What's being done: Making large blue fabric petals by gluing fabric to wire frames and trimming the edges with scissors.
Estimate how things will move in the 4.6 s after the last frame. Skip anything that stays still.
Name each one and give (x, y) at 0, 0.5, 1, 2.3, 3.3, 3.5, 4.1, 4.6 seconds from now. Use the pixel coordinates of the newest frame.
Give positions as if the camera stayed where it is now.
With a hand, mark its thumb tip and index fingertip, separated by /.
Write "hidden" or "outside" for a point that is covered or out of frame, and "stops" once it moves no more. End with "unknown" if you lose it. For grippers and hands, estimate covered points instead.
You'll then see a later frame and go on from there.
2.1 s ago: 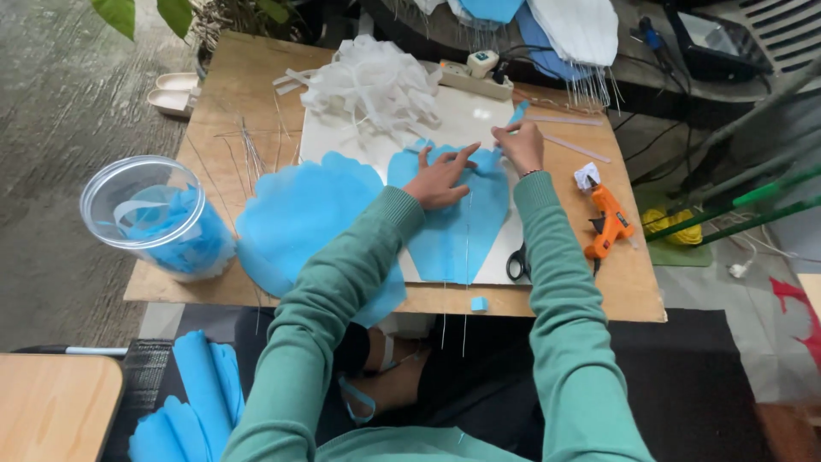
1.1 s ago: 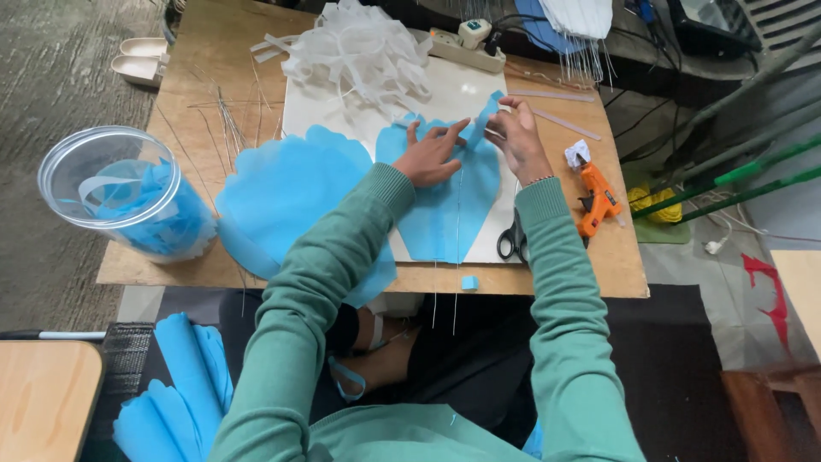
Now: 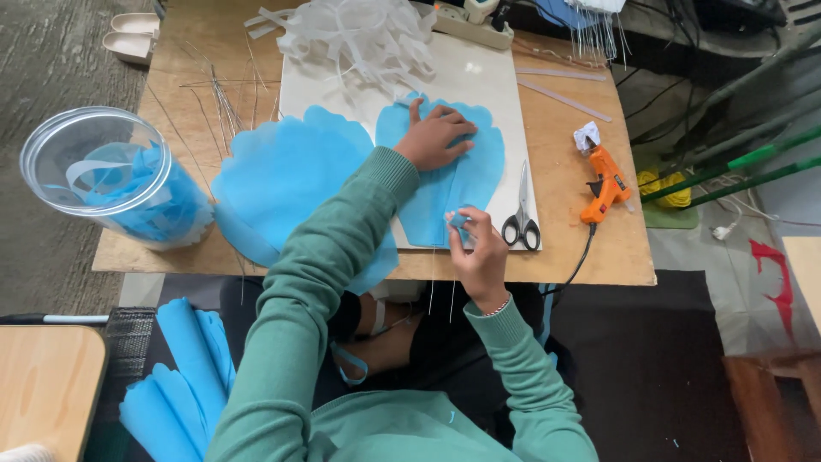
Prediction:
narrow blue fabric strip: (455, 193) (457, 195) (459, 200) (470, 178) (482, 188) (471, 166) (471, 145) (460, 141)
blue fabric petal with wire ribs: (441, 171) (441, 171) (441, 171) (441, 171) (441, 171) (441, 171) (438, 167) (432, 156)
left hand: (470, 141)/(473, 132) (470, 150)/(472, 132) (468, 164)/(473, 132) (465, 171)/(477, 124) (471, 129)/(462, 137) (470, 110)/(465, 110) (464, 226)/(461, 183) (459, 219)/(453, 162)
right hand: (450, 226)/(460, 214) (457, 233)/(465, 225) (459, 241)/(469, 235) (488, 188)/(469, 173) (485, 173)/(484, 161) (478, 145)/(477, 138) (469, 133)/(474, 119) (604, 187)/(628, 203)

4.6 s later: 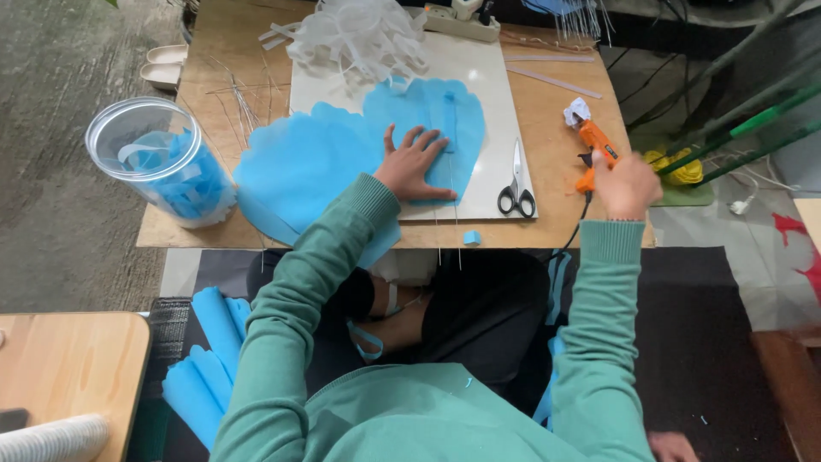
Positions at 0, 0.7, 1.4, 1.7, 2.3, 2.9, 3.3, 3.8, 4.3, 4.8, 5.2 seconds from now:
orange hot glue gun: (599, 146) (616, 141) (535, 148) (506, 155) (504, 158) (505, 165) (508, 171) (511, 178) (511, 187) (510, 194) (512, 199)
left hand: (455, 196)/(446, 144) (457, 195)/(446, 143) (458, 197)/(446, 145) (457, 197)/(446, 145) (458, 196)/(446, 144) (459, 198)/(445, 144) (459, 198)/(446, 144) (460, 202)/(447, 144) (458, 206)/(446, 143) (437, 179)/(446, 145) (436, 179)/(446, 144)
right hand: (593, 156)/(619, 171) (613, 162)/(609, 169) (534, 171)/(544, 150) (505, 172)/(515, 157) (508, 179)/(518, 163) (508, 187)/(518, 171) (510, 193)/(520, 177) (513, 202)/(523, 185) (513, 210)/(524, 194) (511, 220)/(521, 204) (513, 222)/(522, 206)

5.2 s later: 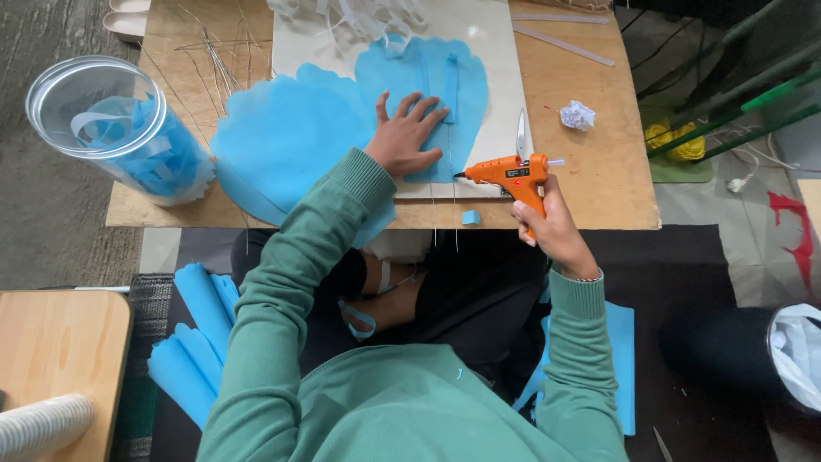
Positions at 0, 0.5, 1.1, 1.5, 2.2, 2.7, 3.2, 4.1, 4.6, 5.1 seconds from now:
narrow blue fabric strip: (452, 90) (452, 90) (452, 90) (452, 90) (452, 90) (452, 90) (452, 90) (466, 114) (443, 136) (440, 133)
orange hot glue gun: (516, 176) (514, 176) (634, 139) (612, 142) (614, 146) (615, 146) stops
left hand: (434, 151)/(445, 112) (439, 148)/(446, 111) (431, 140)/(441, 109) (426, 140)/(443, 112) (427, 137)/(442, 118) (427, 137)/(442, 117) (428, 134)/(447, 117) (429, 137)/(445, 122) (435, 136)/(445, 123) (454, 151)/(443, 123)
right hand: (516, 201)/(527, 184) (513, 204)/(521, 179) (632, 151)/(618, 167) (611, 154)/(610, 178) (607, 162)/(620, 182) (610, 166)/(621, 186) (606, 157)/(635, 200) (463, 129)/(469, 122) (467, 182)/(461, 176) (461, 189)/(452, 181)

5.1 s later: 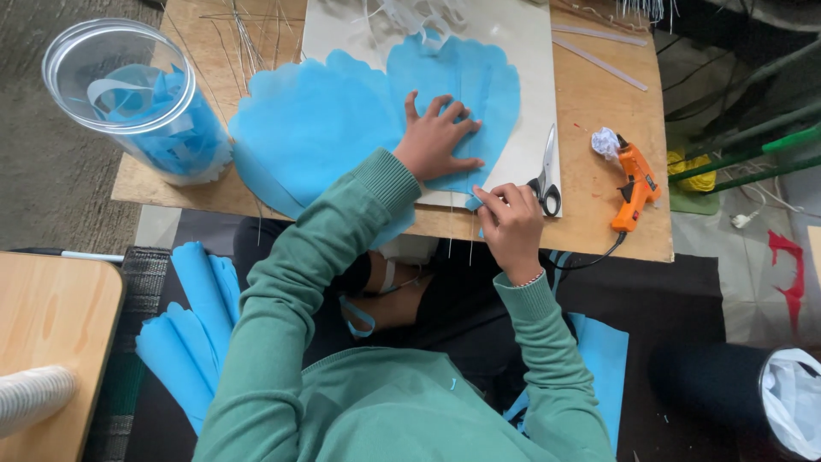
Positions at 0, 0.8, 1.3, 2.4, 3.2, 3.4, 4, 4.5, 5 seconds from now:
narrow blue fabric strip: (477, 146) (481, 145) (496, 138) stops
blue fabric petal with wire ribs: (453, 110) (453, 110) (453, 110) (453, 110) (460, 111) (461, 113) (463, 112) (463, 110) (468, 118)
black-handled scissors: (545, 181) (545, 181) (545, 181) (550, 178) (546, 221) (528, 221) (512, 206) (523, 209) (564, 203)
left hand: (478, 160)/(470, 130) (475, 146)/(475, 130) (482, 121)/(482, 118) (465, 204)/(469, 195) (477, 168)/(471, 172) (478, 164)/(473, 171) (479, 162)/(472, 169) (473, 151)/(469, 151) (469, 193)/(460, 190)
right hand: (484, 201)/(475, 192) (490, 189)/(468, 161) (500, 213)/(479, 186) (538, 188)/(560, 185) (549, 256)/(553, 213) (541, 252)/(537, 214) (524, 228)/(513, 196) (534, 229)/(527, 197) (570, 231)/(569, 196)

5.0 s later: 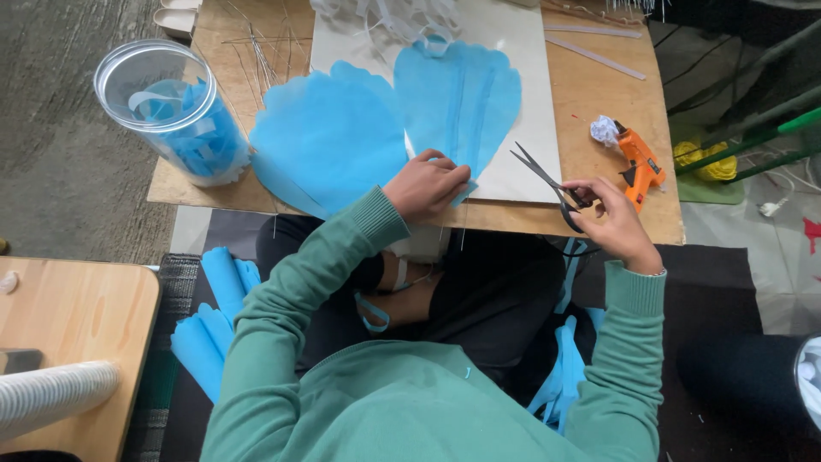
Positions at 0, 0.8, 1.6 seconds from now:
black-handled scissors: (559, 189) (546, 166) (542, 161)
small blue fabric offcut: (466, 191) (363, 149) (335, 163)
left hand: (466, 184)/(458, 182) (356, 147)/(355, 148) (270, 217)/(268, 226)
right hand: (568, 216)/(565, 182) (541, 184)/(556, 173) (536, 176)/(549, 164)

